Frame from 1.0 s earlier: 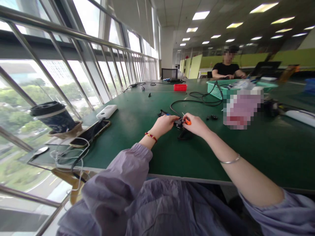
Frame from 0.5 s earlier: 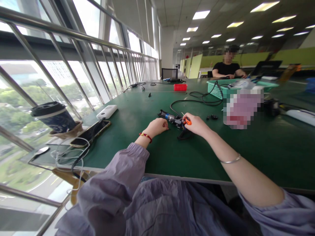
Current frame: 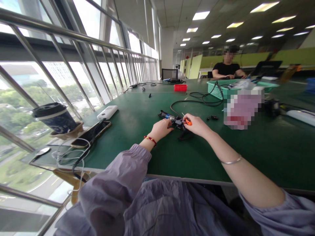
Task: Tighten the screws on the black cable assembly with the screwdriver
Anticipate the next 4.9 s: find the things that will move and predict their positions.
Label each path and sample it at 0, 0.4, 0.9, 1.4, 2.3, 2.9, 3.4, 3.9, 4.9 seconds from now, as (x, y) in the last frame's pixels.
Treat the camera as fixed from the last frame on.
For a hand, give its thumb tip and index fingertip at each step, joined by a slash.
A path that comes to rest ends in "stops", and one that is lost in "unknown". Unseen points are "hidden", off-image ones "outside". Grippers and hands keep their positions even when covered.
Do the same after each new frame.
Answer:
orange-handled screwdriver: (187, 121) (187, 120) (187, 120) (188, 120) (195, 112) (197, 114) (196, 114) (195, 114) (195, 116)
left hand: (172, 129)/(171, 127) (174, 129)/(176, 128) (173, 127)/(176, 129) (177, 122)/(178, 122) (175, 124)/(179, 120) (176, 126)/(175, 116) (176, 127)/(175, 116) unknown
right hand: (186, 126)/(183, 122) (186, 125)/(183, 121) (186, 125)/(183, 121) (186, 126)/(183, 122) (192, 113)/(193, 111) (195, 108)/(196, 113) (194, 109)/(196, 114) (193, 109)/(196, 113) (189, 113)/(190, 112)

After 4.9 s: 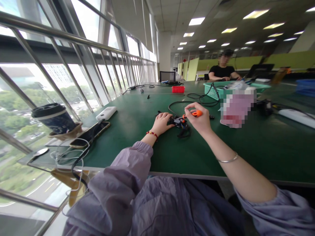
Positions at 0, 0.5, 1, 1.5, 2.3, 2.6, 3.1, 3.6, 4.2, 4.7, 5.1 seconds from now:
orange-handled screwdriver: (191, 115) (190, 112) (187, 109) (188, 108) (191, 115) (192, 115) (192, 114) (192, 114) (191, 113) (190, 112) (191, 114)
right hand: (186, 111)/(187, 111) (185, 110)/(187, 107) (188, 109)/(191, 101) (185, 111)/(192, 98) (187, 110)/(188, 105) (187, 109)/(190, 104) (187, 109)/(190, 105) (186, 108)/(189, 107) (189, 110)/(190, 103) (187, 110)/(190, 100) (185, 111)/(186, 107)

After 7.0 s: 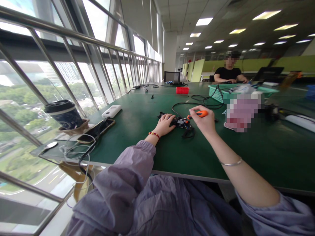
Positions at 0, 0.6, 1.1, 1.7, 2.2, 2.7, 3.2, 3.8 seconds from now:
orange-handled screwdriver: (195, 115) (194, 116) (195, 116) (191, 111) (193, 114) (192, 112) (191, 110) (190, 109)
right hand: (190, 111)/(191, 111) (189, 112)/(189, 110) (190, 113)/(190, 110) (188, 114)/(192, 101) (188, 113)/(190, 105) (188, 113)/(193, 101) (188, 113)/(197, 98) (188, 113)/(197, 99)

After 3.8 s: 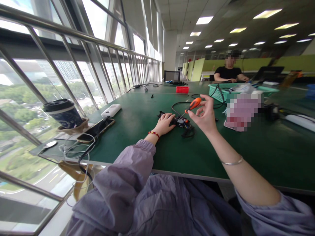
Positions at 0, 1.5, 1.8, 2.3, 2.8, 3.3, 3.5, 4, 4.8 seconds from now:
orange-handled screwdriver: (190, 108) (189, 107) (196, 115) (196, 116) (197, 115) (196, 116) (196, 115) (198, 115) (193, 118)
black cable assembly: (176, 121) (176, 120) (176, 120) (176, 120) (176, 121) (176, 120) (176, 120) (176, 120) (169, 121)
left hand: (175, 126)/(175, 116) (175, 126)/(176, 116) (175, 126)/(176, 116) (175, 126)/(176, 116) (175, 126)/(176, 115) (175, 126)/(175, 116) (174, 126)/(176, 115) (175, 126)/(176, 116) (170, 123)/(166, 122)
right hand: (188, 112)/(197, 98) (187, 113)/(194, 105) (189, 111)/(191, 113) (190, 111)/(192, 110) (190, 111)/(192, 110) (187, 113)/(191, 107) (189, 114)/(190, 107) (192, 110)/(193, 106) (186, 115)/(184, 118)

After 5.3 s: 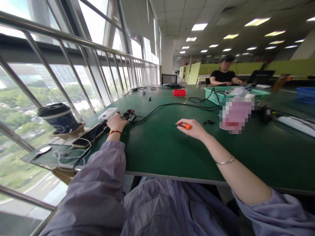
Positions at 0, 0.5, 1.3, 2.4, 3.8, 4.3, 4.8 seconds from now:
orange-handled screwdriver: (184, 125) (181, 128) (190, 119) (187, 123) stops
black cable assembly: (124, 117) (121, 116) (153, 119) (167, 122) stops
left hand: (127, 120)/(121, 118) (119, 118)/(119, 113) (153, 122)/(156, 117) (141, 119)/(142, 115) (133, 131)/(135, 130) (172, 134)/(174, 136) (174, 129)/(175, 130)
right hand: (178, 128)/(177, 126) (177, 133)/(174, 129) (186, 122)/(185, 118) (185, 128)/(182, 122) stops

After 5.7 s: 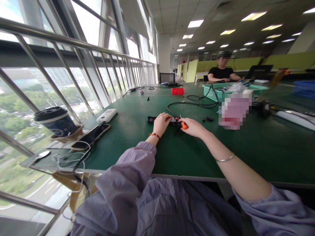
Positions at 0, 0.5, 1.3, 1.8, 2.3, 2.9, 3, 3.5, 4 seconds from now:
orange-handled screwdriver: (183, 123) (183, 123) (183, 121) (184, 121) (184, 120) (190, 116) (190, 117) (189, 117) (187, 115)
left hand: (171, 118)/(172, 119) (167, 120)/(169, 119) (168, 120)/(172, 119) (173, 121)/(174, 121) (173, 123)/(175, 121) (169, 123)/(164, 115) stops
right hand: (182, 129)/(178, 122) (182, 129)/(178, 122) (180, 124)/(180, 120) (183, 125)/(181, 120) (181, 121)/(182, 121) (190, 113)/(189, 118) (190, 113)/(189, 118) (189, 113)/(188, 119) (189, 115)/(190, 108)

